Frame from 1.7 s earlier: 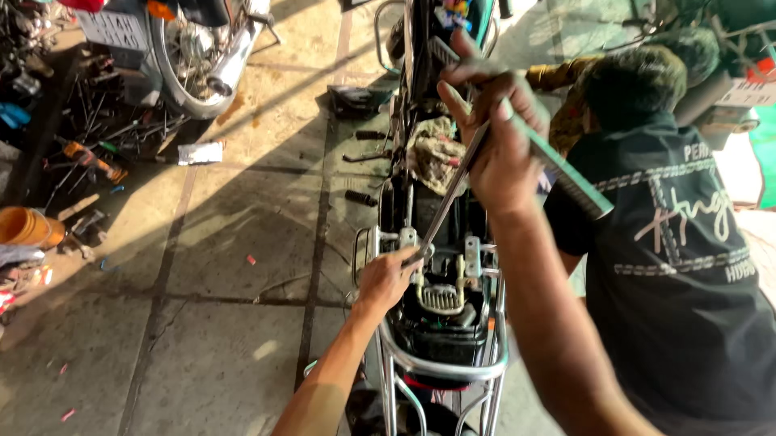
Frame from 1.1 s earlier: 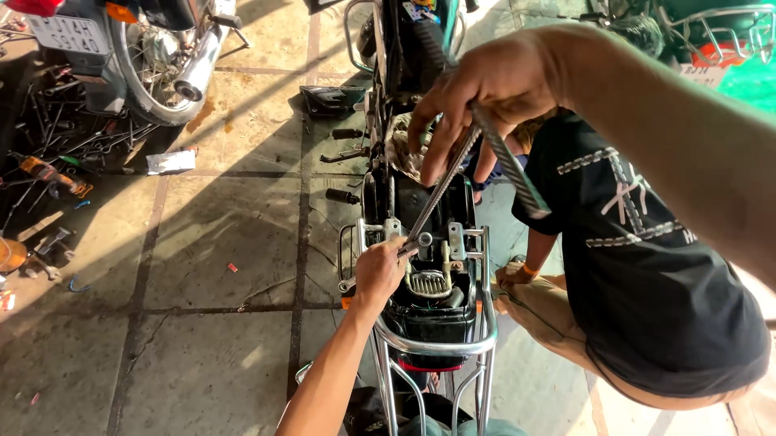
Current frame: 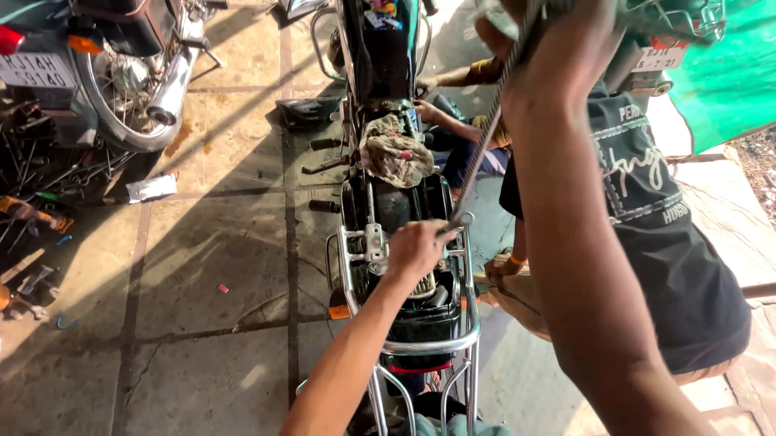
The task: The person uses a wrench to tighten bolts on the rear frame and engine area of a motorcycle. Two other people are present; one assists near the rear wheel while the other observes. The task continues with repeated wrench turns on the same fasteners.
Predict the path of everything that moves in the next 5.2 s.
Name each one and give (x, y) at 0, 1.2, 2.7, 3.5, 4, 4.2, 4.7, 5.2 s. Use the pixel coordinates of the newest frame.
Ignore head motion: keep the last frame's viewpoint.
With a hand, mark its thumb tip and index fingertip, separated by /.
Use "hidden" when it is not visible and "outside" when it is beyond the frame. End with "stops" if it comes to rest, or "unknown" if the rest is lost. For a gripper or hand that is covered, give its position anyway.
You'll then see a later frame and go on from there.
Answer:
T-handle socket wrench: (495, 115) (479, 130) (469, 187) (412, 188) (412, 188) (415, 189) (404, 179) (375, 176)
double-ended ring spanner: (436, 234) (438, 232) (348, 208) (267, 423) (333, 332) (322, 313) (274, 273) (257, 234)
chrome U-shaped grab rail: (418, 348) (418, 348) (418, 348) (410, 366) (401, 342) (402, 338) (395, 345) (430, 330)
left hand: (449, 235)/(446, 230) (449, 235)/(442, 230) (344, 211)/(337, 183) (284, 394)/(291, 393) (346, 299)/(350, 311) (339, 279)/(340, 287) (298, 251)/(299, 253) (281, 218)/(281, 227)
right hand: outside (503, 24)/(500, 38) (537, 183)/(526, 193) (466, 211)/(464, 218) (460, 212)/(462, 216) (455, 206)/(462, 207) (439, 205)/(447, 197) (396, 200)/(409, 194)

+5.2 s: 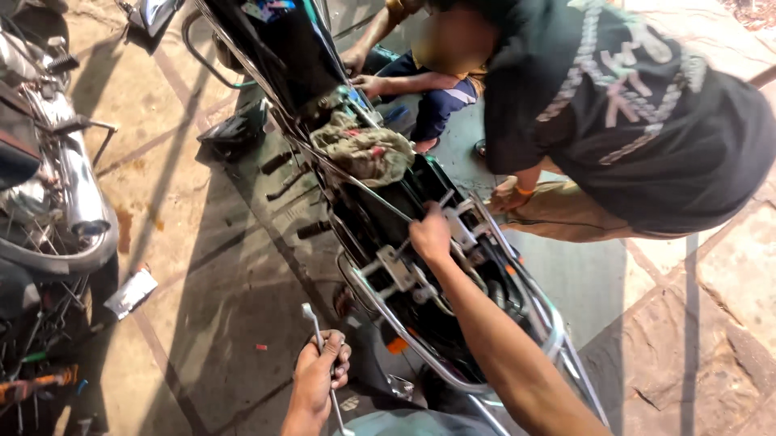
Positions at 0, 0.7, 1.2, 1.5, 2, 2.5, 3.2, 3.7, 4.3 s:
T-handle socket wrench: (376, 197) (368, 234) (367, 215) (363, 207) (424, 232) (428, 218) stops
double-ended ring spanner: (325, 367) (290, 233) (324, 237) (280, 238) (301, 232) (347, 245) (354, 262) (359, 242) (366, 237)
left hand: (336, 335)/(341, 341) (311, 217)/(311, 220) (343, 220)/(342, 224) (300, 216)/(302, 220) (325, 217)/(325, 221) (371, 240)/(376, 239) (381, 260)/(388, 262) (385, 246)/(385, 243) (388, 243)/(390, 240)
right hand: (419, 221)/(426, 205) (401, 234)/(407, 221) (410, 219)/(418, 210) (407, 223)/(427, 205) (484, 290)/(509, 280) (400, 268)/(415, 250) (446, 294)/(461, 283) (514, 346)/(515, 348) (509, 346)/(511, 347)

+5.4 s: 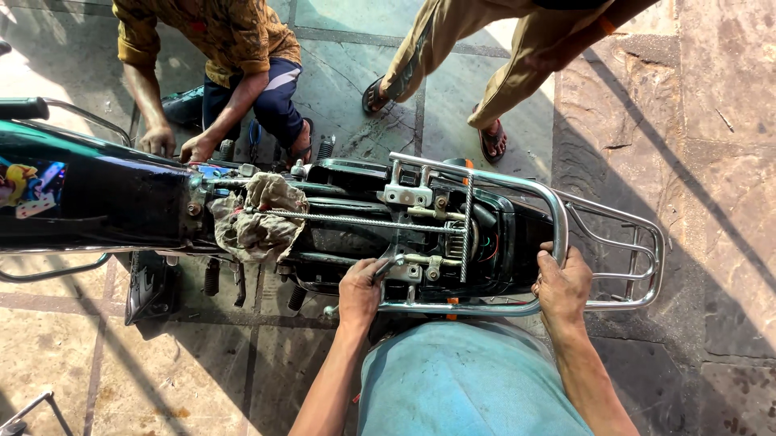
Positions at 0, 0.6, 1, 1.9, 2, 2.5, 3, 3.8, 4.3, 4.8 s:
double-ended ring spanner: (365, 285) (362, 287) (364, 286) (361, 285) (360, 283) (366, 284) (355, 291) (362, 291) (365, 286) (355, 248)
left hand: (383, 271)/(383, 258) (390, 265)/(372, 262) (383, 270)/(377, 259) (381, 269)/(376, 256) (384, 268)/(373, 256) (387, 267)/(380, 255) (382, 268)/(369, 264) (385, 273)/(373, 262) (379, 270)/(377, 260) (368, 224)/(371, 217)

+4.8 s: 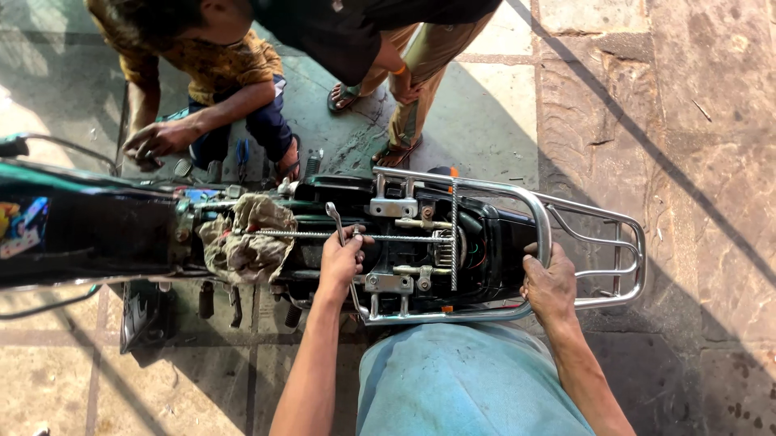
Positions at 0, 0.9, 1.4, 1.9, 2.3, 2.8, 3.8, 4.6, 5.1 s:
double-ended ring spanner: (347, 263) (349, 221) (354, 210) (361, 219) (352, 223) stops
left hand: (358, 238)/(361, 230) (369, 204)/(367, 210) (368, 196)/(365, 202) (387, 202)/(372, 203) (386, 210)/(366, 203) (377, 214)/(371, 200) (371, 213)/(368, 207) (380, 214)/(366, 205) (381, 209)/(378, 201)

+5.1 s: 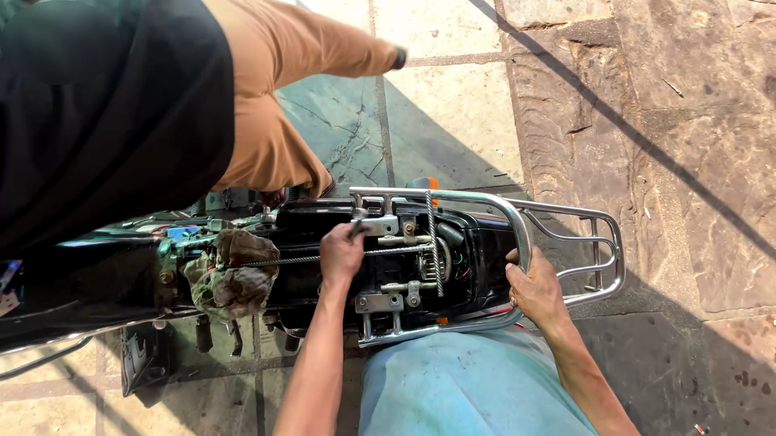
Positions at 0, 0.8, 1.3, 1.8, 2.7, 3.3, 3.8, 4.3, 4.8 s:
double-ended ring spanner: (343, 251) (330, 265) (319, 258) (321, 258) (356, 244) (359, 250) (364, 228) (355, 249) (368, 244)
left hand: (366, 230)/(363, 221) (354, 237)/(349, 234) (355, 233)/(352, 223) (354, 232)/(352, 227) (365, 237)/(364, 232) (373, 223)/(380, 229) (383, 227)/(380, 222) (382, 229)/(386, 224) (390, 230)/(381, 227)

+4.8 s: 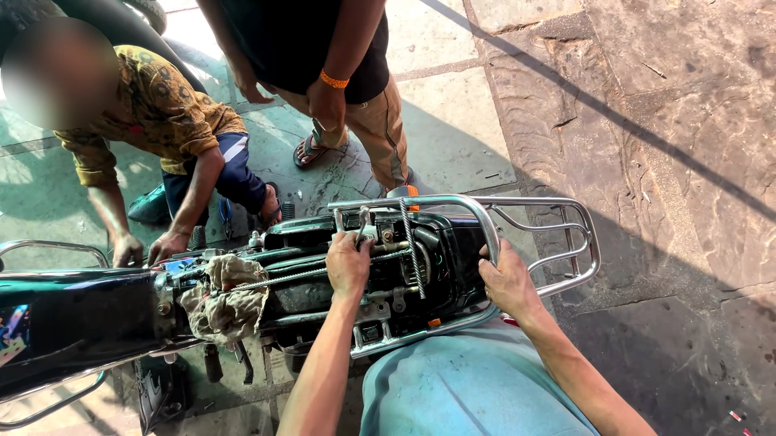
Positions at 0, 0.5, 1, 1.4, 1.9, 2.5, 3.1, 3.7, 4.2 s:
double-ended ring spanner: (352, 254) (349, 258) (345, 259) (347, 262) (338, 262) (336, 262) (373, 280) (606, 272) (488, 225)
left hand: (371, 239)/(362, 237) (373, 239)/(368, 232) (370, 239)/(371, 232) (374, 239)/(364, 237) (368, 237)/(366, 237) (364, 239)/(368, 228) (372, 254)/(380, 252) (364, 319)/(361, 307) (375, 316)/(374, 307)
right hand: (482, 260)/(484, 251) (481, 261)/(484, 252) (483, 261)/(485, 252) (483, 260)/(485, 253) (484, 260)/(486, 252) (484, 261)/(486, 253) (416, 311)/(414, 261) (590, 258)/(579, 260) (489, 246)/(494, 234)

